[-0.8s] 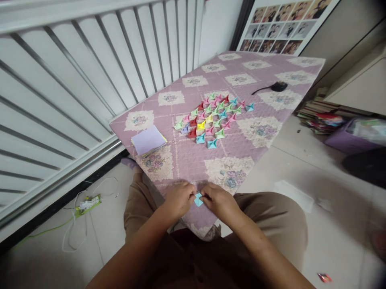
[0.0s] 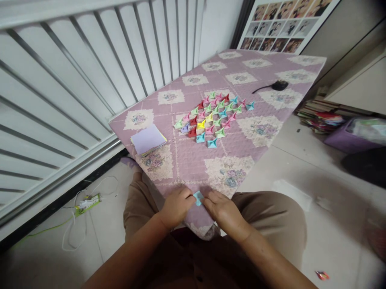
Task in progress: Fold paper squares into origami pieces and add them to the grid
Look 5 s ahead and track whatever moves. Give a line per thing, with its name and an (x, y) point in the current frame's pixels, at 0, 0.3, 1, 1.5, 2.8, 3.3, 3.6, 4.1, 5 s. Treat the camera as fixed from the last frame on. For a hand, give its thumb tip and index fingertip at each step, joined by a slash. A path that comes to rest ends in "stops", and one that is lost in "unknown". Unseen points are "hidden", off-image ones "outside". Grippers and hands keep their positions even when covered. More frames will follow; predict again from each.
right hand: (204, 202)/(203, 204) (206, 207)/(200, 201) (202, 198)/(204, 201) (203, 199)/(202, 194) (203, 205)/(201, 204) (203, 199)/(207, 203) (202, 197)/(209, 203) (203, 197)/(207, 201) (208, 199)/(206, 199)

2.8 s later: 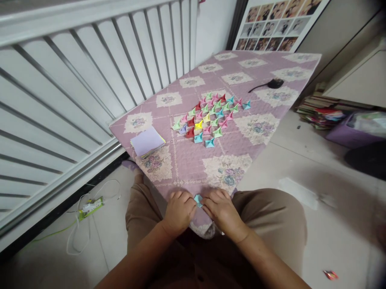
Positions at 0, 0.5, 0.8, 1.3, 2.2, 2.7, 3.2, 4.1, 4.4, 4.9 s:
light blue origami piece: (198, 200) (198, 197) (198, 198) (198, 198) (200, 197) (199, 205) (198, 201) (200, 192) (201, 193) (195, 195)
left hand: (196, 205)/(195, 206) (195, 200)/(193, 204) (194, 198)/(191, 201) (195, 197)/(190, 198) (197, 197)/(196, 198) (193, 206)/(197, 205) (192, 199)/(195, 202) (190, 191)/(193, 190) (191, 195)/(196, 196) (190, 197)/(195, 193)
right hand: (201, 203)/(200, 203) (202, 198)/(206, 202) (201, 196)/(207, 202) (202, 196)/(206, 200) (207, 198)/(204, 197) (204, 204)/(203, 205) (203, 199)/(204, 206) (209, 191)/(208, 194) (213, 193)/(210, 188) (200, 193)/(198, 193)

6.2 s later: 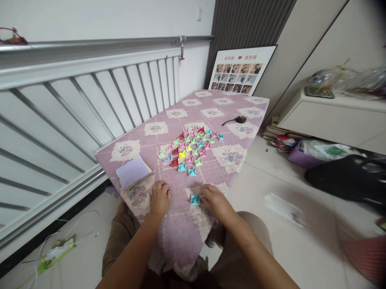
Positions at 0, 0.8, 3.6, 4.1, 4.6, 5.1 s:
light blue origami piece: hidden (197, 196) (220, 145) stops

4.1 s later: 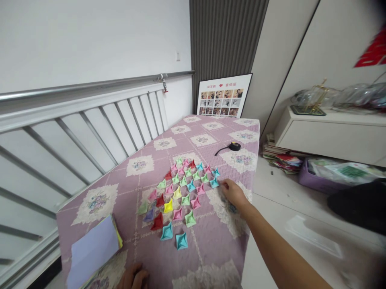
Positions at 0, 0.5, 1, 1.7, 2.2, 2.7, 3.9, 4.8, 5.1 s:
lavender paper square: (95, 250) (95, 250) (95, 250) (94, 240) (92, 240) (94, 240) outside outside outside
right hand: (223, 187)/(221, 186) (212, 243)/(211, 227) outside/(183, 274) outside/(177, 274) outside/(176, 275) outside/(175, 275) outside outside outside

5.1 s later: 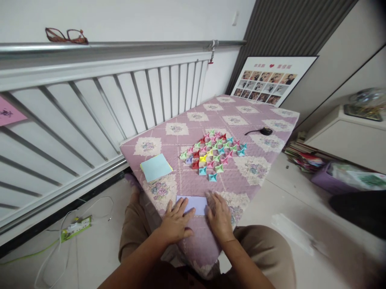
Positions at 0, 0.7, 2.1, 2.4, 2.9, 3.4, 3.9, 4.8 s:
lavender paper square: (192, 205) (191, 205) (188, 216) (192, 219) (191, 211) stops
left hand: (192, 234)/(194, 210) (180, 232)/(182, 208) (190, 238)/(190, 228) (179, 226)/(186, 218) (184, 218)/(182, 221) (185, 212)/(181, 215) (186, 213)/(181, 213) (195, 240)/(196, 218)
right hand: (209, 208)/(209, 196) (193, 228)/(194, 207) (198, 221)/(194, 222) (203, 224)/(197, 223) (198, 218)/(199, 221) (197, 213)/(201, 220) (197, 213)/(201, 220) (200, 213)/(199, 211)

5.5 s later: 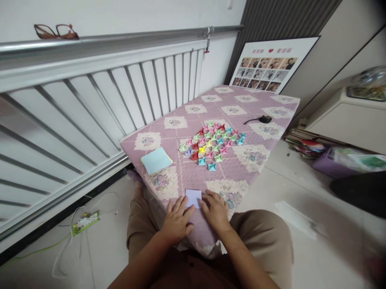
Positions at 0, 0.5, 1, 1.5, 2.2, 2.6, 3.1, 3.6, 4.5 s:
lavender paper square: (194, 198) (194, 199) (199, 200) (198, 203) (199, 207) (198, 205) stops
left hand: (192, 226)/(194, 207) (182, 208)/(181, 193) (190, 203)/(192, 200) (191, 200)/(192, 202) (191, 214)/(191, 208) (186, 212)/(184, 215) (184, 210)/(181, 213) (189, 216)/(195, 213) (186, 217)/(186, 213)
right hand: (202, 201)/(202, 197) (200, 204)/(203, 208) (206, 200)/(209, 206) (212, 204)/(212, 202) (201, 218)/(199, 217) (200, 212)/(203, 217) (199, 210)/(204, 216) (199, 209)/(203, 213) (198, 215)/(197, 213)

